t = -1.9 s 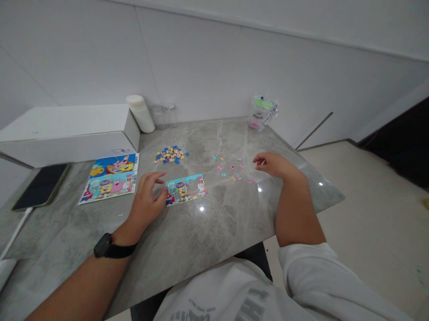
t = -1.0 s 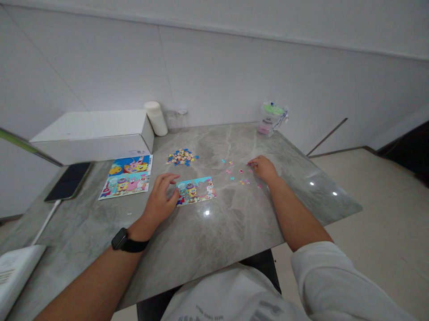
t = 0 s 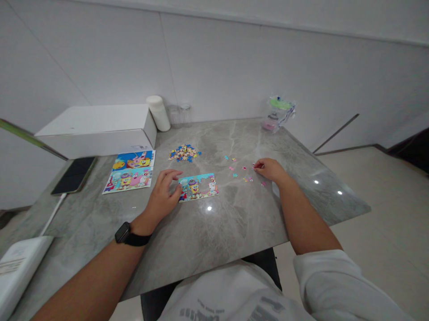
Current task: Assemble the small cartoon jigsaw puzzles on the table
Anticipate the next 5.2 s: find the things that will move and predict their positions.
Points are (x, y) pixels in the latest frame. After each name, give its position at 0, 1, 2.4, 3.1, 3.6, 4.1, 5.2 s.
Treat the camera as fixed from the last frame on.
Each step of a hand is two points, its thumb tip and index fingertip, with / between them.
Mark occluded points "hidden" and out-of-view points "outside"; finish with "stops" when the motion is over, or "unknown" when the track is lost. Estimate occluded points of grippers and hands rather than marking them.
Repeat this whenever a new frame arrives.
small pink jigsaw piece: (255, 167) (213, 160) (202, 177) (195, 180) (205, 172) (205, 173) (197, 181)
left hand: (178, 185)/(182, 174) (178, 184)/(184, 178) (197, 180)/(197, 178) (197, 180)/(198, 182) (184, 175)/(187, 169) (183, 176)/(188, 170) (200, 183)/(198, 178)
right hand: (255, 170)/(255, 170) (218, 159)/(220, 159) (205, 175)/(206, 173) (202, 183)/(199, 180) (209, 171)/(208, 170) (208, 172)/(208, 171) (202, 182)/(203, 181)

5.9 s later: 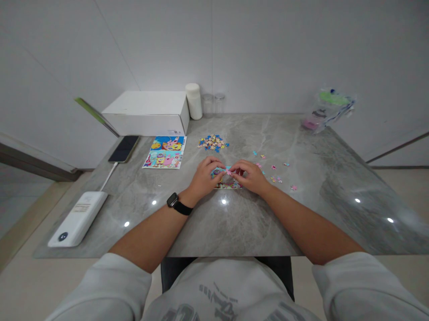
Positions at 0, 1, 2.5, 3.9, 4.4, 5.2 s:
small pink jigsaw piece: (229, 172) (233, 171) (238, 170) hidden hidden hidden
left hand: (225, 172)/(226, 169) (218, 171)/(221, 165) (222, 176)/(224, 174) (221, 176)/(224, 175) (221, 175)/(223, 173) (211, 168)/(217, 160)
right hand: (230, 174)/(230, 174) (233, 173)/(232, 169) (240, 172)/(237, 170) (247, 168)/(246, 169) (245, 168)/(246, 168) (264, 157)/(266, 158)

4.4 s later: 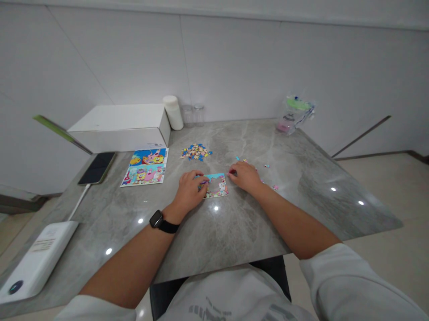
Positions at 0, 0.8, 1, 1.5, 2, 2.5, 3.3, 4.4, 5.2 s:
pink and yellow jigsaw piece: (245, 160) (245, 160) (243, 162) (240, 163) (213, 180) (212, 180) (210, 182) (209, 187) hidden
left hand: (206, 184)/(208, 182) (195, 178)/(201, 169) (195, 178)/(201, 169) (201, 178)/(205, 172) (209, 182)/(209, 184) (208, 181)/(208, 184) (202, 182)/(202, 177) (206, 194)/(209, 192) (206, 191)/(208, 192)
right hand: (230, 174)/(231, 174) (246, 161)/(249, 162) (246, 162)/(247, 162) (241, 165)/(240, 164) (216, 182)/(214, 180) (214, 182)/(211, 178) (214, 185)/(213, 184) (213, 192)/(212, 193) (244, 156)/(240, 157)

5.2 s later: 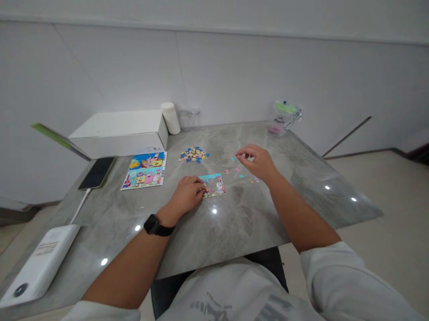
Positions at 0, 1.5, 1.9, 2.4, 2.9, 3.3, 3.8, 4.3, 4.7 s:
small pink jigsaw piece: (238, 169) (222, 156) (206, 167) (207, 182) (207, 183) (208, 183) stops
left hand: (204, 191)/(206, 192) (198, 181)/(200, 177) (200, 184)/(200, 178) (206, 194)/(203, 187) (206, 194)/(204, 187) (205, 194)/(206, 189) stops
right hand: (238, 156)/(235, 158) (220, 157)/(222, 156) (206, 170)/(205, 168) (209, 183)/(208, 182) (210, 183)/(207, 184) (210, 183)/(207, 183) (209, 182)/(208, 181) (209, 177)/(209, 177) (210, 173)/(209, 173)

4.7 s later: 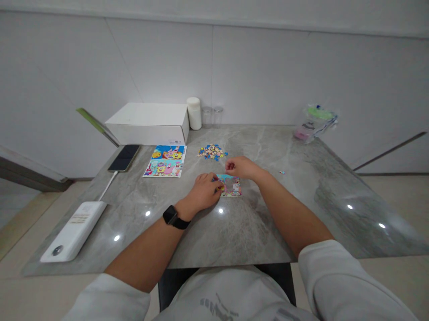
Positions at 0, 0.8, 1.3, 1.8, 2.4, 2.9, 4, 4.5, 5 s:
right hand: (228, 172)/(227, 172) (277, 174)/(277, 175) (281, 174)/(278, 174) (269, 178)/(267, 177) (268, 178)/(264, 177) (263, 176)/(259, 174) (246, 174)/(246, 173) (253, 175)/(251, 173) (248, 180)/(247, 177)

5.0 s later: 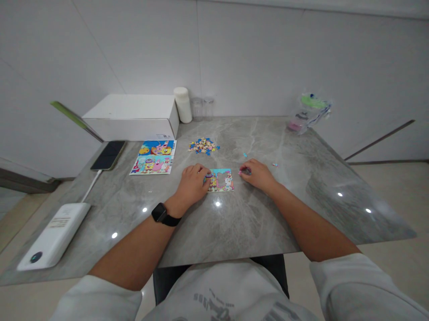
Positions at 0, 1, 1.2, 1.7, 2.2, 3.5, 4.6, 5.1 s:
small pink jigsaw piece: (240, 172) (237, 169) (231, 165) (226, 170) (233, 173) (220, 178) (218, 178) (220, 175)
left hand: (209, 180)/(210, 176) (211, 181)/(212, 177) (211, 181)/(212, 177) (209, 182)/(211, 177) (210, 181)/(212, 178) (206, 179)/(211, 176) (190, 159)/(191, 155) (191, 160)/(193, 157)
right hand: (241, 173)/(240, 171) (236, 172)/(236, 169) (231, 167)/(231, 165) (228, 172)/(226, 172) (235, 174)/(232, 172) (224, 183)/(221, 181) (223, 178)/(220, 176) (223, 175)/(221, 173)

